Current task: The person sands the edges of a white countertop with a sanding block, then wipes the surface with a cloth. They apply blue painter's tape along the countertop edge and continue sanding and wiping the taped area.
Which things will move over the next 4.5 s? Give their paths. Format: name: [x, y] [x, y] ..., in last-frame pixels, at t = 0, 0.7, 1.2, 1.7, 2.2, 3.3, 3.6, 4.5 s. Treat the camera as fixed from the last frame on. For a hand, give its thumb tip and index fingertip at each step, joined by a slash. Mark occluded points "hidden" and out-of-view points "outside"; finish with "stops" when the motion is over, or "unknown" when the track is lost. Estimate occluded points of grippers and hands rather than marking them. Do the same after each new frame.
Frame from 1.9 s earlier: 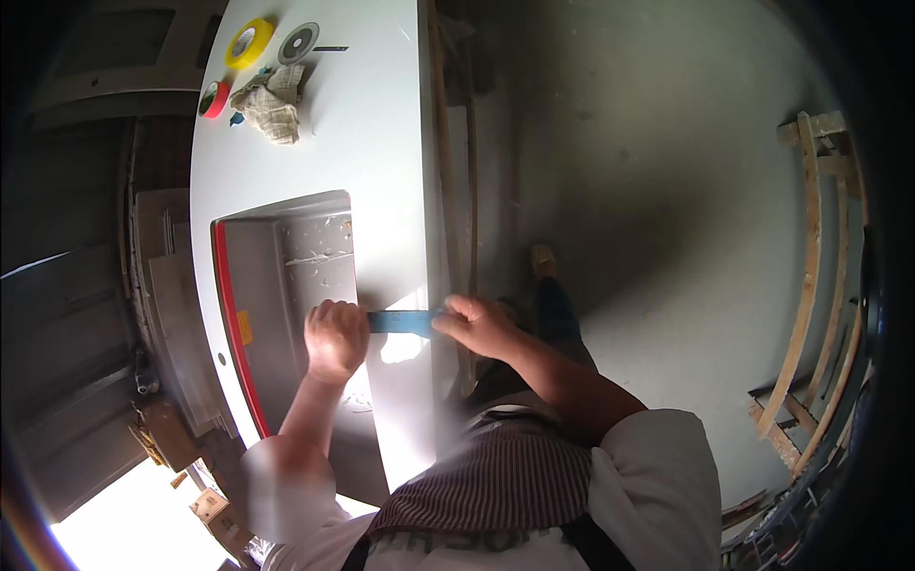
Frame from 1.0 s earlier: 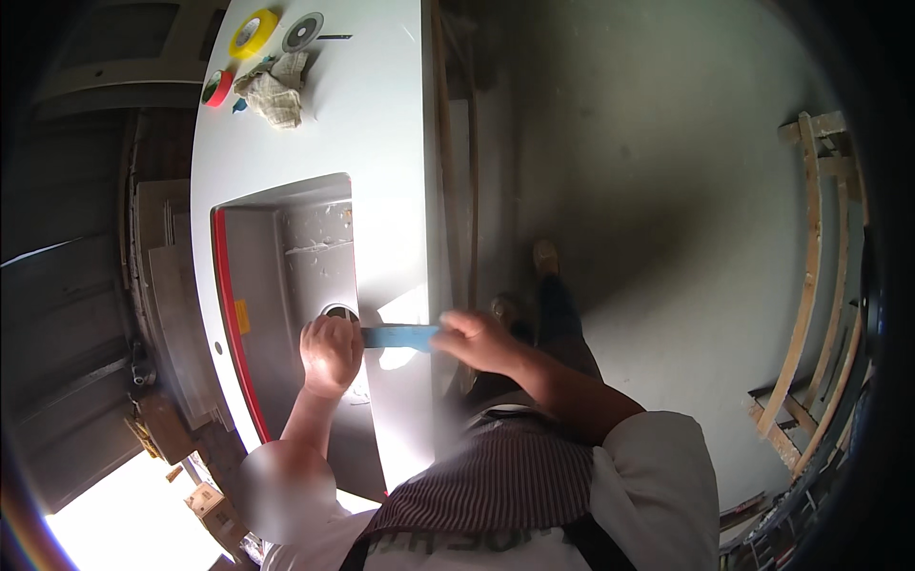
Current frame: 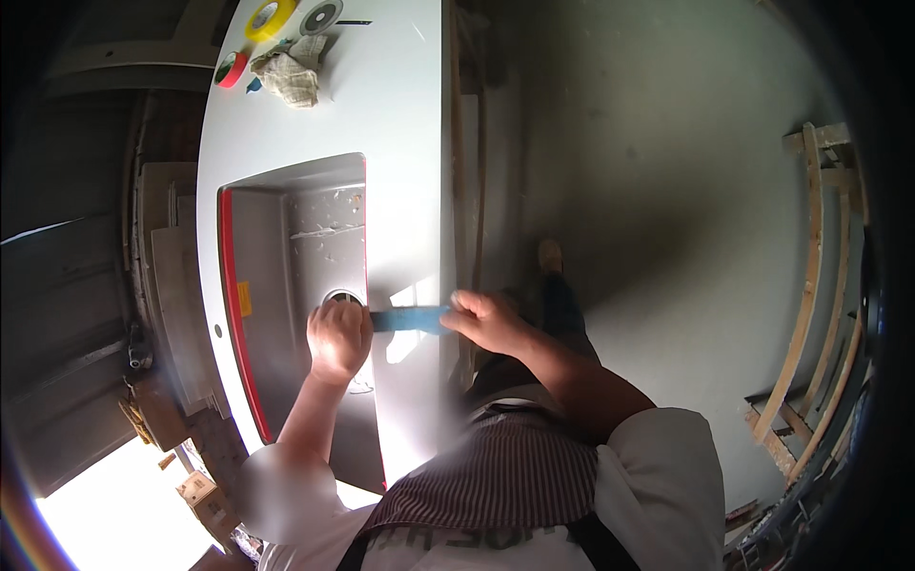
blue sandpaper strip: [409, 320] [548, 267] [631, 374] [594, 282] [580, 321] [458, 277] [460, 135] [455, 194]
off-white cloth rag: [290, 73] [290, 73] [324, 59] [436, 78] [436, 338] [363, 504] [365, 510] [363, 520]
left hand: [366, 312]/[365, 324] [330, 169]/[331, 174] [334, 80]/[313, 71] [469, 163]/[459, 134] [463, 393]/[465, 374] [398, 495]/[378, 493] [398, 499]/[380, 498] [387, 503]/[370, 503]
right hand: [443, 317]/[458, 320] [563, 272]/[569, 277] [633, 373]/[635, 384] [604, 288]/[613, 297] [587, 322]/[599, 323] [443, 277]/[456, 280] [447, 132]/[463, 141] [438, 193]/[456, 194]

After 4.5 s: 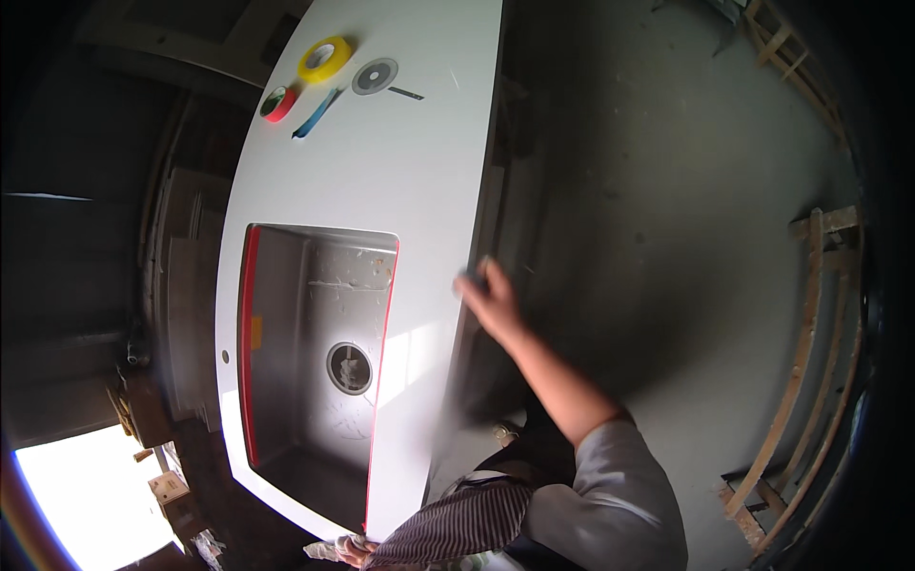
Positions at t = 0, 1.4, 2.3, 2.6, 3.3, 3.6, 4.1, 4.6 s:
blue sandpaper strip: [470, 281] [491, 169] [459, 329] [468, 266] [467, 481] [495, 472] [471, 492] [471, 403]
off-white cloth rag: [333, 550] [334, 550] [333, 548] [333, 546] [326, 539] [322, 526] [314, 538] [314, 538]
left hand: [359, 537]/[342, 535] [361, 546]/[341, 541] [361, 544]/[343, 539] [363, 543]/[345, 537] [371, 528]/[353, 519] [344, 499]/[325, 494] [444, 495]/[437, 492] [453, 402]/[452, 400]
right hand: [455, 279]/[471, 281] [479, 147]/[486, 155] [445, 327]/[455, 327] [459, 268]/[475, 277] [456, 482]/[468, 481] [496, 471]/[497, 467] [475, 491]/[477, 482] [486, 395]/[488, 400]

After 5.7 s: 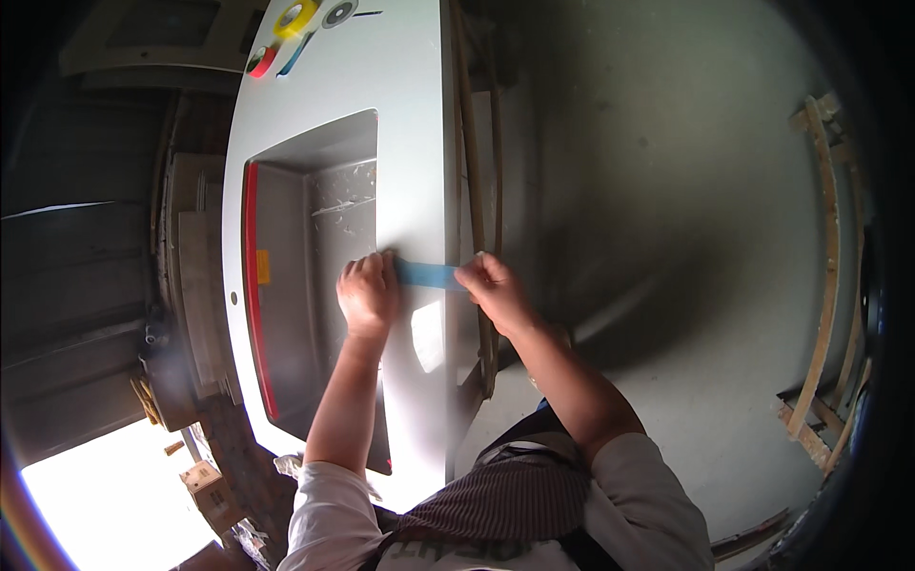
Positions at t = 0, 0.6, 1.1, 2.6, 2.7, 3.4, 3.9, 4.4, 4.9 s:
blue sandpaper strip: [426, 274] [424, 275] [441, 290] [438, 328] [458, 332] [415, 340] [446, 359] [464, 368] [415, 373]
left hand: [381, 258]/[386, 264] [393, 263]/[395, 269] [408, 276]/[406, 290] [403, 325]/[406, 331] [420, 332]/[425, 334] [394, 336]/[393, 346] [419, 352]/[414, 364] [418, 366]/[419, 370] [391, 364]/[389, 375]
right hand: [458, 272]/[460, 274] [459, 275]/[462, 280] [459, 286]/[466, 289] [457, 322]/[463, 323] [461, 323]/[469, 323] [456, 336]/[465, 338] [462, 348]/[473, 351] [463, 358]/[472, 358] [450, 373]/[460, 371]

